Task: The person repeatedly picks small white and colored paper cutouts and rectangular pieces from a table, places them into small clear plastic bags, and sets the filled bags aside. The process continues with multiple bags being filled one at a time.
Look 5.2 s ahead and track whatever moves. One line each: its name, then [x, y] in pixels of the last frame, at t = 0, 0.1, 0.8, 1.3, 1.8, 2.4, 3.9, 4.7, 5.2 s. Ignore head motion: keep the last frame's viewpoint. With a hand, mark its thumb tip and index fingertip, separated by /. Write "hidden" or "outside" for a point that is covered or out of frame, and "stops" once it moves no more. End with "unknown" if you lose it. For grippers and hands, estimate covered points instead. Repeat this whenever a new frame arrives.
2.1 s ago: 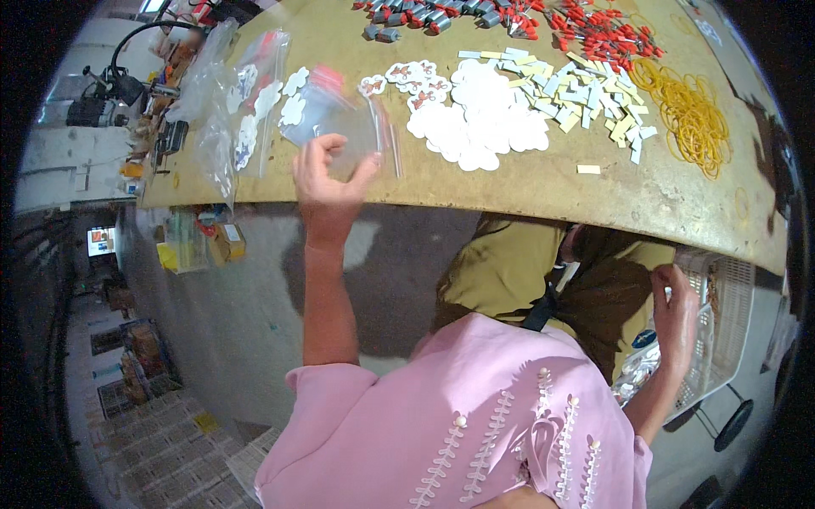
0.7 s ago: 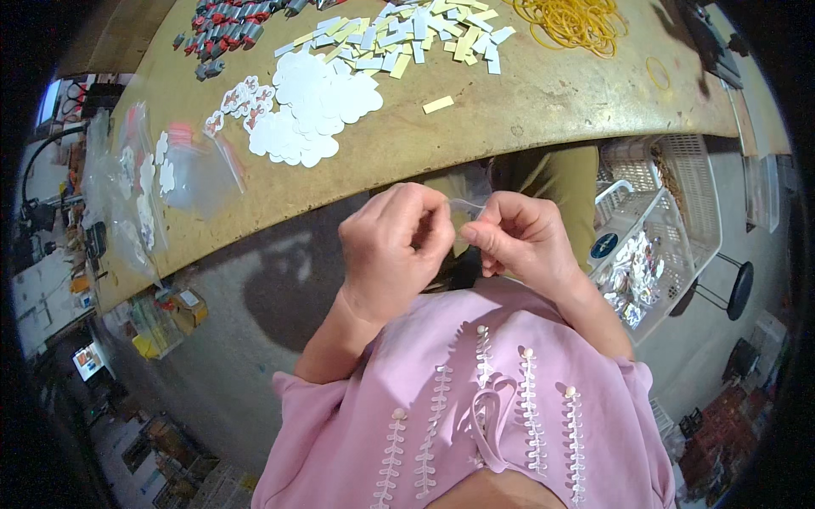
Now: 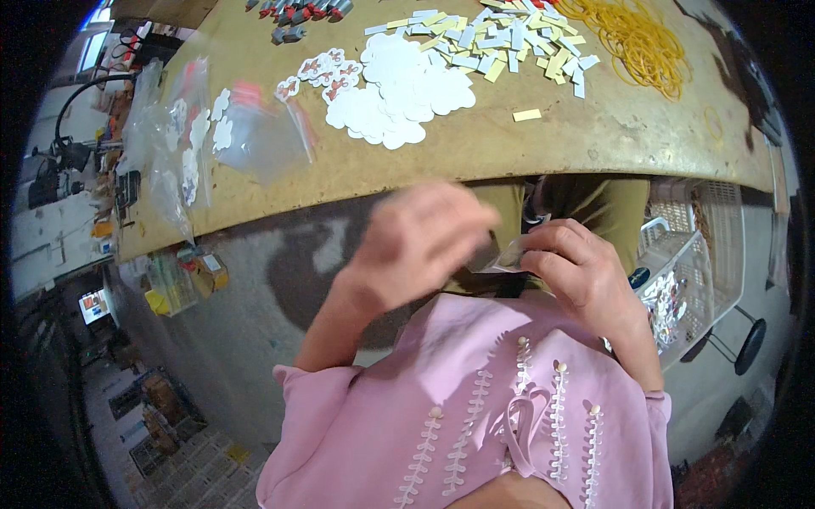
small clear zip bag: [507, 258] [505, 261] [537, 231] [532, 225] [509, 256] [520, 256] [525, 224] [520, 242] [518, 239]
white paper cutout with purple print: hidden hidden [420, 70] [537, 216] [509, 256] [520, 258] hidden [519, 247] [516, 242]
left hand: [467, 226]/[479, 204] [452, 155]/[454, 118] [402, 82]/[400, 75] [506, 223]/[504, 213] [483, 261]/[482, 259] [502, 259]/[503, 252] [489, 222]/[488, 218] [447, 98]/[447, 84] [434, 89]/[438, 75]
right hand: [538, 278]/[529, 261] [535, 277]/[528, 262] [557, 250]/[553, 236] [549, 253]/[541, 234] [528, 276]/[518, 260] [535, 257]/[532, 245] [530, 260]/[527, 239] [540, 265]/[538, 248] [543, 260]/[540, 245]

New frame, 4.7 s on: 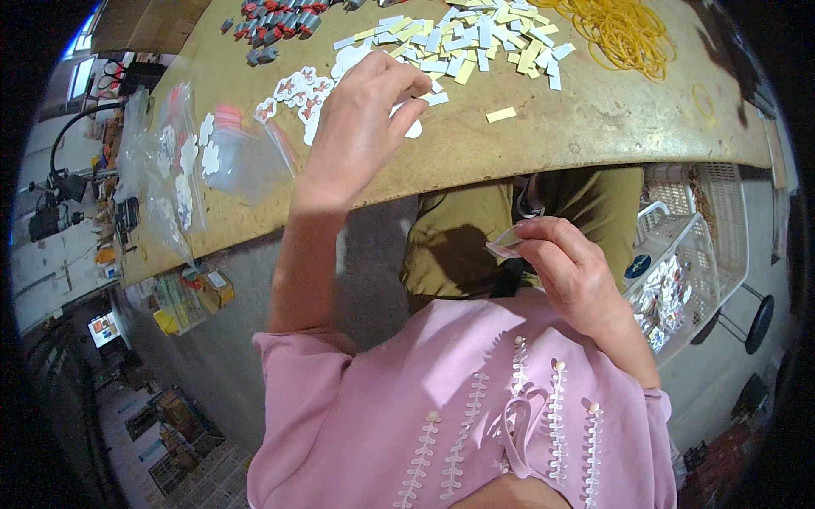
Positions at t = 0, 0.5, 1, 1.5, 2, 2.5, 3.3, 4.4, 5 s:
small clear zip bag: [508, 243] [506, 240] [505, 231] [503, 212] [497, 193] [503, 193] [517, 179] [530, 215] [514, 240]
white paper cutout with purple print: [507, 248] [504, 244] [506, 232] [508, 217] [499, 198] [511, 207] [524, 194] [520, 221] [514, 243]
yellow and white rectangular strip: [433, 99] [427, 89] [516, 221] [503, 182] [494, 150] [460, 141] [444, 124] [452, 122] [452, 122]
left hand: [421, 103]/[421, 90] [409, 96]/[412, 80] [491, 223]/[508, 209] [493, 210]/[503, 194] [477, 160]/[478, 130] [435, 154]/[433, 135] [430, 152]/[438, 123] [480, 192]/[483, 183] [312, 85]/[312, 67]
right hand: [530, 265]/[527, 249] [533, 260]/[529, 245] [522, 252]/[523, 232] [521, 238]/[518, 218] [522, 222]/[520, 202] [531, 239]/[538, 224] [535, 227]/[541, 205] [547, 247]/[550, 235] [540, 259]/[537, 245]

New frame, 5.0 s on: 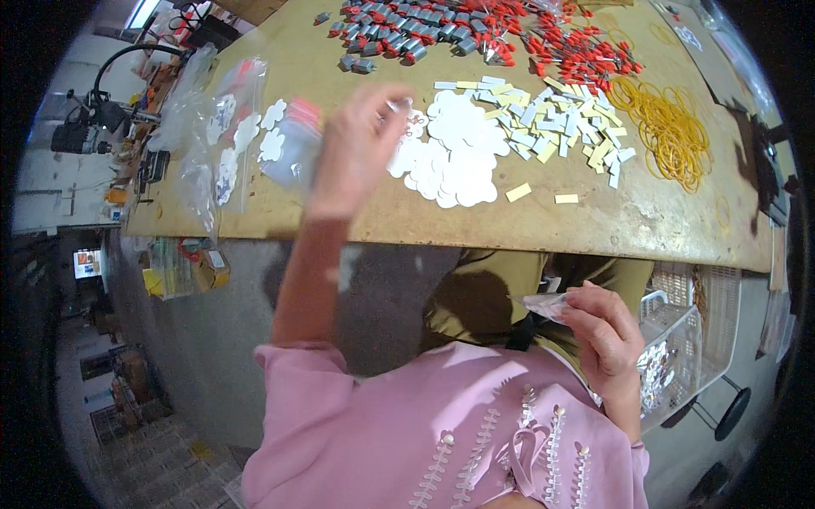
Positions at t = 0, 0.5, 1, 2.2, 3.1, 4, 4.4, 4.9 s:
small clear zip bag: [548, 305] [552, 276] [564, 284] [602, 284] [594, 289] [567, 292] [565, 293] [571, 295]
white paper cutout with purple print: [548, 308] [552, 279] [558, 288] hidden hidden hidden hidden [571, 299]
small gray motor with red tip: [364, 66] [459, 119] [573, 283] [617, 283] hidden hidden hidden hidden
left hand: [400, 114]/[403, 97] [443, 140]/[445, 114] [558, 198]/[571, 182] [644, 150]/[652, 147] [566, 288]/[583, 288] [543, 316]/[555, 296] [544, 313]/[565, 290] [548, 284]/[553, 278]
right hand: [565, 325]/[568, 313] [567, 308]/[567, 290] [569, 320]/[571, 298] [601, 313]/[609, 295] [590, 313]/[594, 299] [573, 314]/[578, 305] [575, 314]/[578, 306] [593, 302]/[593, 289]

